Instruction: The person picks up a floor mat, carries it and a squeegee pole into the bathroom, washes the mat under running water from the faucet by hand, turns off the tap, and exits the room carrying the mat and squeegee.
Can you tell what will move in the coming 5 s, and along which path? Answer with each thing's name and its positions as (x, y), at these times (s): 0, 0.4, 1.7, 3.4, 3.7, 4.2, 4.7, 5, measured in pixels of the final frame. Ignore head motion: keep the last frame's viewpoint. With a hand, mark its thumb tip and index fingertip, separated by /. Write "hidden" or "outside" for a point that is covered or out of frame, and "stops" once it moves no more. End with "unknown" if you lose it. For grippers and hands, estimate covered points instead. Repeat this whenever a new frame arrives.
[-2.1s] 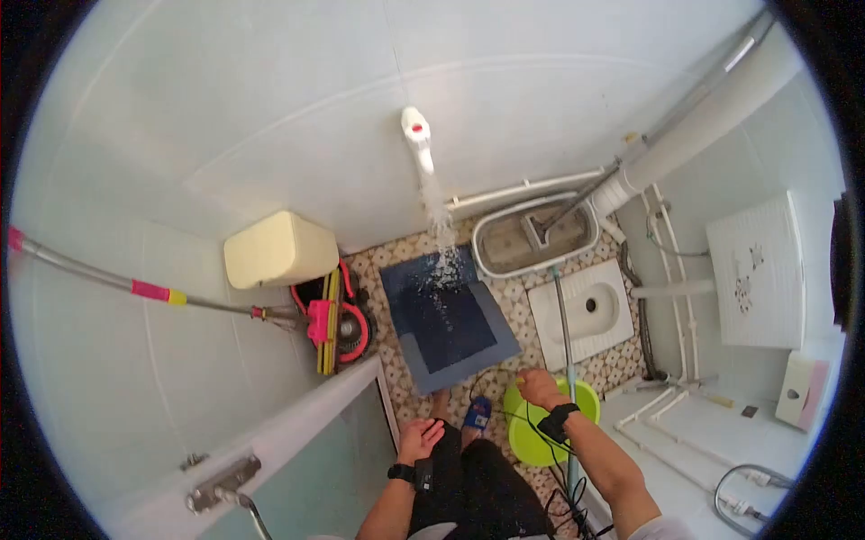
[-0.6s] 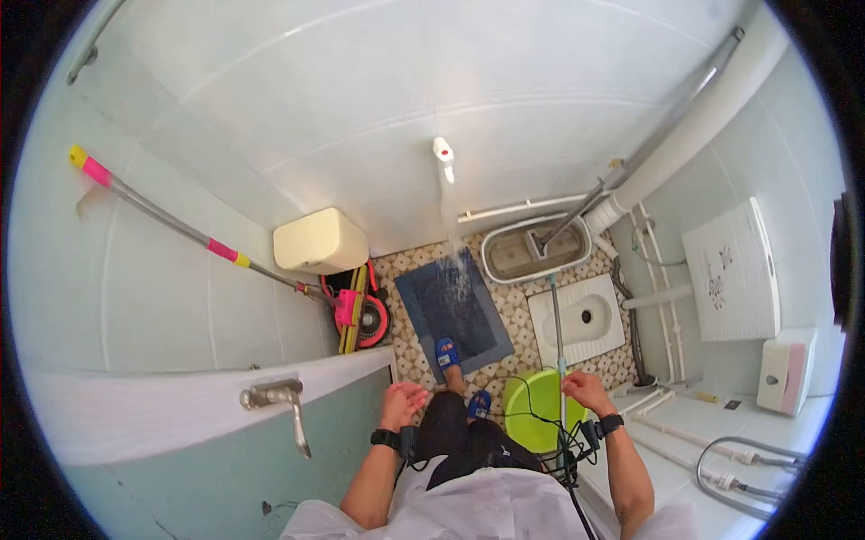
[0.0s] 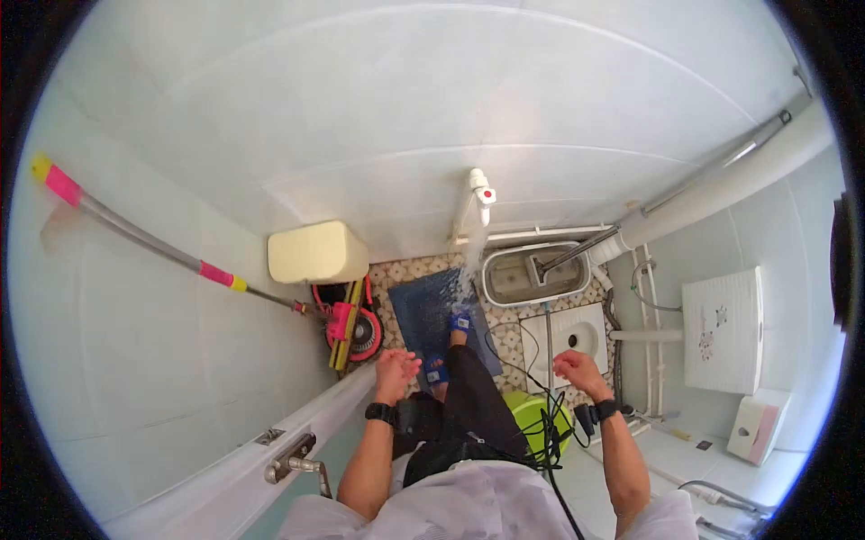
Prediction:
left hand: (399, 349)/(401, 347) (394, 370)/(395, 366) (371, 376)/(371, 374) (369, 380)/(370, 379) (356, 351)/(356, 351) stops
right hand: (559, 361)/(556, 361) (567, 302)/(568, 300) (577, 326)/(574, 327) (566, 297)/(565, 298) (541, 302)/(539, 305) (537, 299)/(536, 299) (477, 203)/(485, 190) (472, 195)/(497, 195)

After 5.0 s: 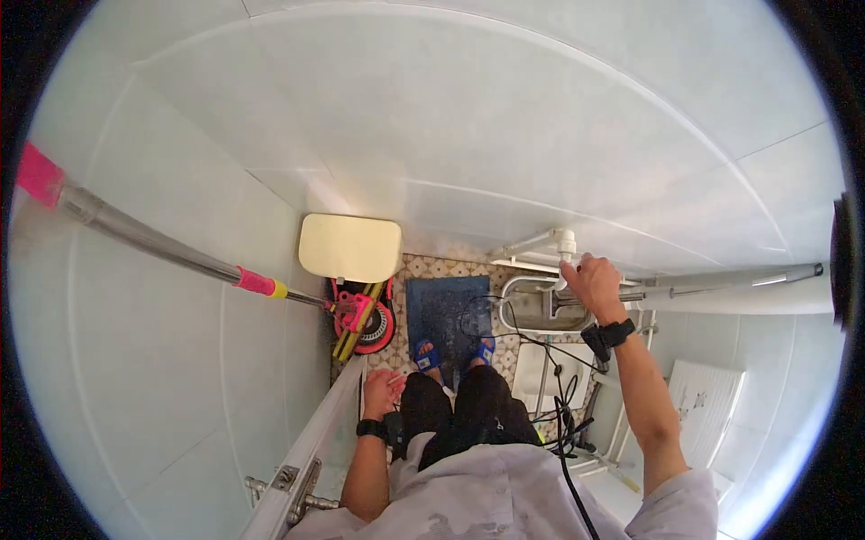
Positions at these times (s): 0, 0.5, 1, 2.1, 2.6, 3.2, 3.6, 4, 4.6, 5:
left hand: (387, 369)/(388, 367) (377, 358)/(376, 356) (377, 377)/(379, 375) (408, 419)/(408, 418) (438, 426)/(438, 423) (430, 441)/(432, 437) (425, 423)/(426, 419) (426, 433)/(428, 430) (399, 423)/(400, 423) (394, 394)/(394, 394)

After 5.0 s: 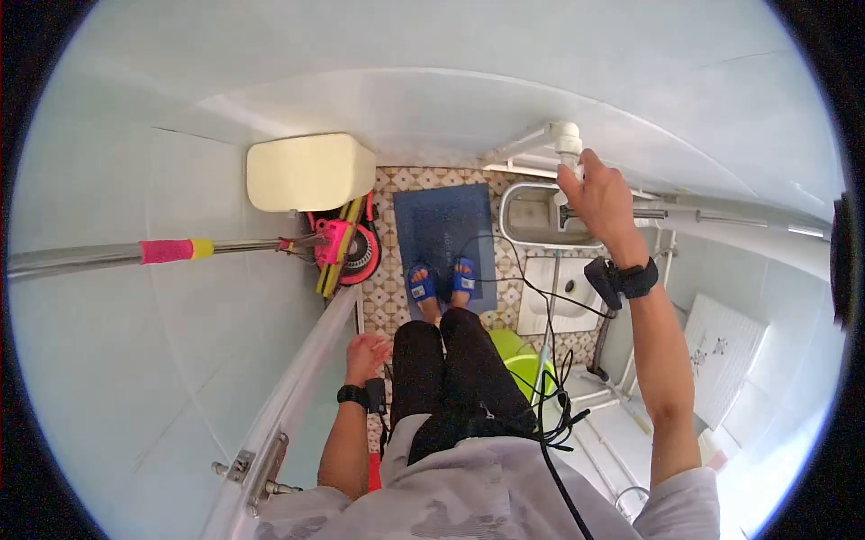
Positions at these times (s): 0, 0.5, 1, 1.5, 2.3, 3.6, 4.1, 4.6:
blue floor mat: (445, 250) (445, 250) (445, 250) (445, 250) (445, 250) (445, 250) (463, 253) (494, 258)
left hand: (375, 335)/(375, 334) (365, 315)/(366, 314) (359, 298)/(362, 298) (364, 328)/(368, 326) (387, 393)/(391, 391) unknown
right hand: (564, 166)/(587, 166) (566, 164)/(588, 164) (564, 165)/(588, 163) (571, 177)/(581, 165) (589, 393)/(597, 382) unknown

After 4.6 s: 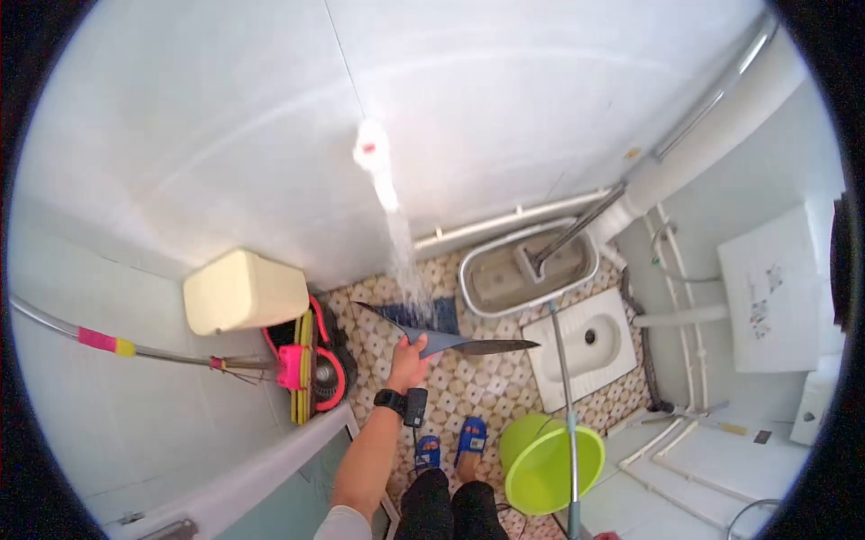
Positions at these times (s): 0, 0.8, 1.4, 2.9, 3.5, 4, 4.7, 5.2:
blue floor mat: (432, 333) (385, 293) (395, 281) (407, 275) (359, 263) (371, 251) (369, 275) (366, 271)
left hand: (421, 324)/(422, 319) (377, 283)/(389, 280) (410, 278)/(408, 288) (388, 241)/(390, 227) (318, 255)/(319, 243) (401, 258)/(385, 234) (399, 272)/(399, 279) (321, 287)/(321, 268)
right hand: (601, 532)/(603, 530) (424, 252)/(441, 270) (416, 321)/(407, 305) (424, 262)/(419, 239) (403, 251)/(414, 247) (417, 242)/(409, 236) (396, 274)/(400, 285) (421, 245)/(421, 234)

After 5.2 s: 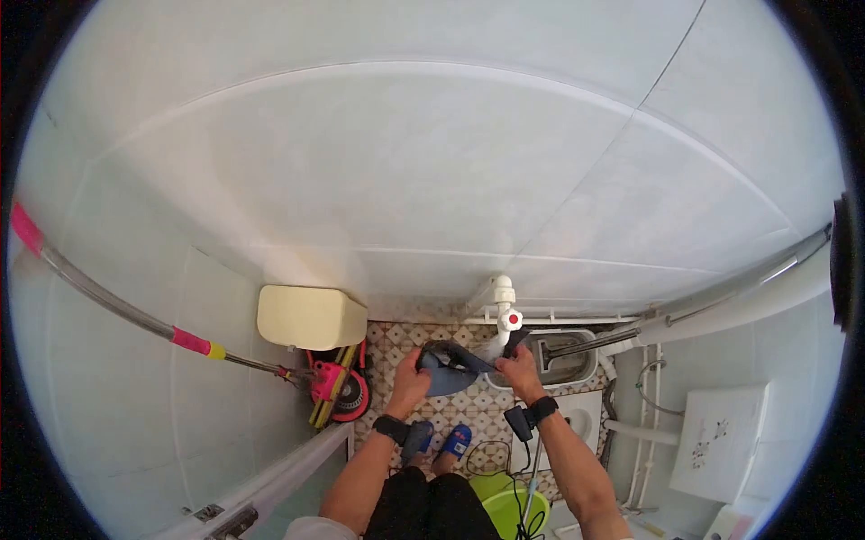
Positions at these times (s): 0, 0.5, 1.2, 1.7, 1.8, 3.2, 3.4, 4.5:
blue floor mat: (459, 363) (451, 373) (504, 374) (511, 409) (510, 412) (470, 361) (470, 366) (462, 372)
left hand: (425, 365)/(426, 349) (392, 377)/(398, 363) (441, 350)/(441, 339) (481, 355)/(482, 348) (481, 354)/(484, 347) (463, 360)/(459, 348) (473, 366)/(467, 355) (465, 374)/(468, 363)
right hand: (501, 357)/(502, 349) (493, 359)/(487, 350) (542, 399)/(541, 386) (555, 437)/(556, 426) (553, 436)/(554, 427) (495, 352)/(492, 347) (512, 348)/(509, 347) (485, 374)/(491, 352)

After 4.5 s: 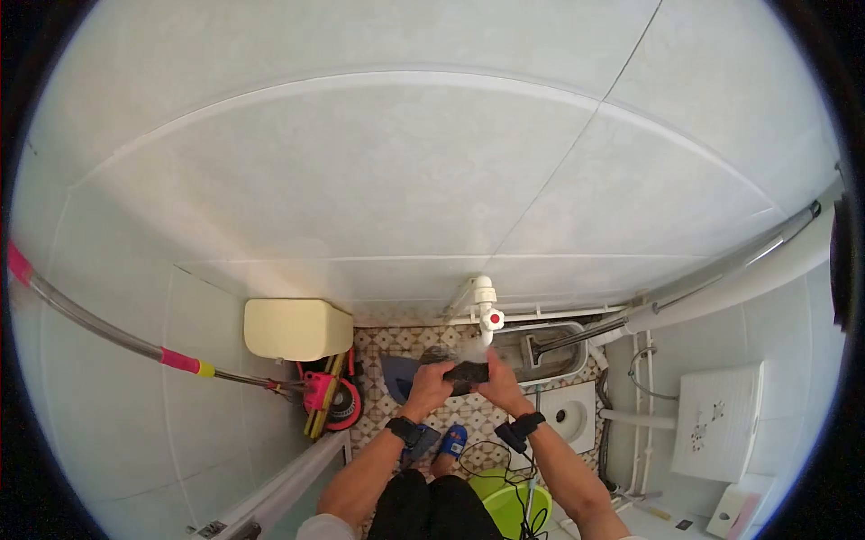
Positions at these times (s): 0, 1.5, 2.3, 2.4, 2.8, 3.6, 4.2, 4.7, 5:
blue floor mat: (450, 374) (443, 367) (446, 376) (444, 374) (443, 357) (452, 363) (455, 375) (448, 358) (446, 353)
left hand: (453, 375)/(455, 365) (430, 378)/(433, 371) (438, 396)/(442, 386) (448, 402)/(451, 393) (420, 380)/(429, 362) (471, 380)/(465, 365) (451, 363)/(447, 359) (447, 350)/(454, 353) (449, 350)/(450, 350)
right hand: (473, 374)/(478, 352) (491, 335)/(488, 331) (469, 376)/(470, 364) (463, 377)/(462, 369) (482, 363)/(483, 360) (479, 355)/(484, 355) (473, 376)/(475, 370) (463, 365)/(467, 360) (442, 403)/(474, 375)

